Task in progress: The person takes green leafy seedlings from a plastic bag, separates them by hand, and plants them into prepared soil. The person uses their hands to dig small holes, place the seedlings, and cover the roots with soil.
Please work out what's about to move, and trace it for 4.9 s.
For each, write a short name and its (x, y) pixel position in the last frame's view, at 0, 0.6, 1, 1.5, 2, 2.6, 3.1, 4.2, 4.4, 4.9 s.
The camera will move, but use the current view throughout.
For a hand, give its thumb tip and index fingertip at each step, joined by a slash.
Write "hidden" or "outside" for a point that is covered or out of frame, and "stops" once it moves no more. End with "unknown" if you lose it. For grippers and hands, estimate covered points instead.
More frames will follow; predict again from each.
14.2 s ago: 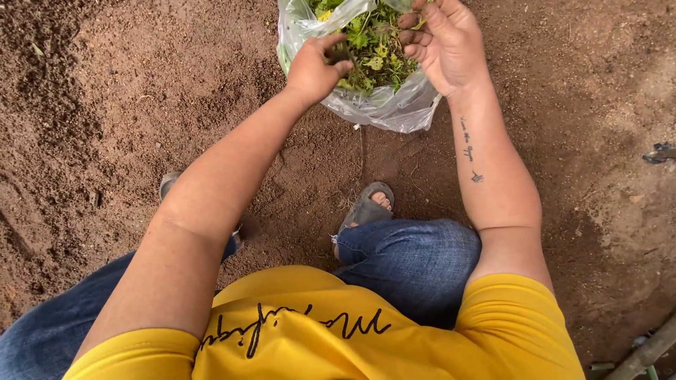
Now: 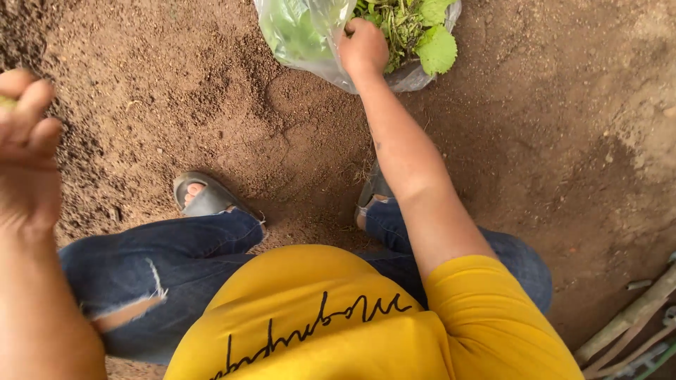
clear plastic bag of seedlings: (354, 37) (354, 37) (354, 37) (354, 37) (354, 37) (354, 37) (354, 37) (354, 37) (354, 37) (334, 41)
bunch of green leafy seedlings: (6, 101) (253, 11) outside outside outside (80, 23) (82, 16) (179, 63) (172, 58) (132, 49)
left hand: (58, 85)/(14, 50) (261, 48)/(268, 48) (219, 31)/(234, 53) (178, 21)/(192, 18) (158, 21)/(178, 18) (130, 50)/(119, 20) (95, 24)/(128, 28) (204, 99)/(226, 107) (185, 84)/(202, 83) (154, 65)/(160, 64)
right hand: (339, 32)/(341, 42) (398, 65)/(389, 66) (362, 36)/(365, 32) (244, 49)/(252, 33) (205, 87)/(201, 63) (377, 48)/(387, 36) (384, 38)/(391, 30) (213, 86)/(201, 85) (286, 47)/(275, 1) (308, 113)/(308, 83)

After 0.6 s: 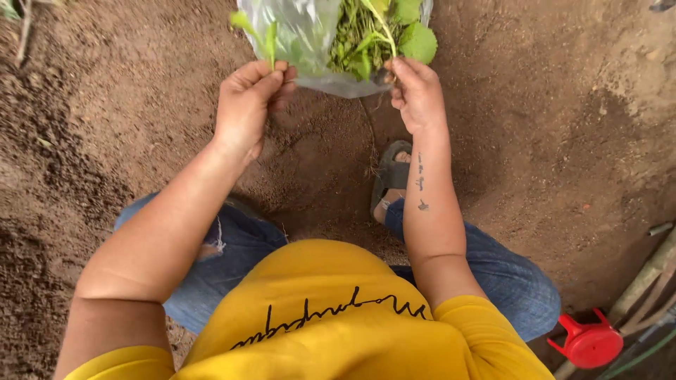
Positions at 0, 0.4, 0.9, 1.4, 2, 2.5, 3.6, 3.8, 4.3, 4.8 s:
clear plastic bag of seedlings: (338, 42) (338, 42) (338, 42) (338, 42) (338, 42) (338, 42) (338, 42) (338, 42) (329, 53) (328, 54)
bunch of green leafy seedlings: (270, 44) (244, 42) (225, 21) (195, 51) (149, 83) (149, 78) (225, 99) (217, 96) (188, 95) (154, 103)
left hand: (281, 74)/(287, 72) (250, 66)/(264, 82) (218, 66)/(227, 61) (204, 70)/(217, 63) (187, 97)/(176, 74) (160, 81)/(181, 79) (248, 124)/(265, 127) (230, 115)/(241, 111) (205, 105)/(209, 102) (177, 111)/(183, 111)
right hand: (395, 63)/(387, 65) (363, 45)/(363, 41) (270, 77)/(274, 62) (242, 114)/(238, 96) (369, 52)/(376, 39) (373, 41)/(378, 33) (254, 112)/(246, 113) (307, 68)/(295, 35) (318, 121)/(314, 95) (327, 81)/(325, 84)

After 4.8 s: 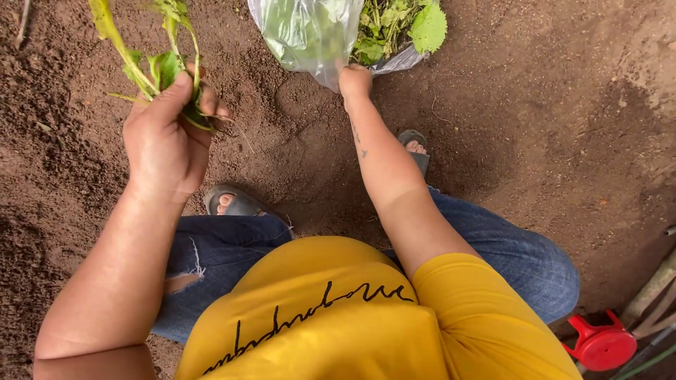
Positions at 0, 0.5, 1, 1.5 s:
clear plastic bag of seedlings: (340, 37) (341, 39) outside outside
bunch of green leafy seedlings: (161, 65) (179, 67) (173, 50) (184, 39)
left hand: (185, 76)/(192, 77) (207, 82)/(219, 74) (212, 74)/(221, 62) (227, 76)/(239, 65)
right hand: (339, 64)/(337, 67) (334, 56)/(343, 61) (343, 46)/(347, 54) (347, 59)/(346, 59)

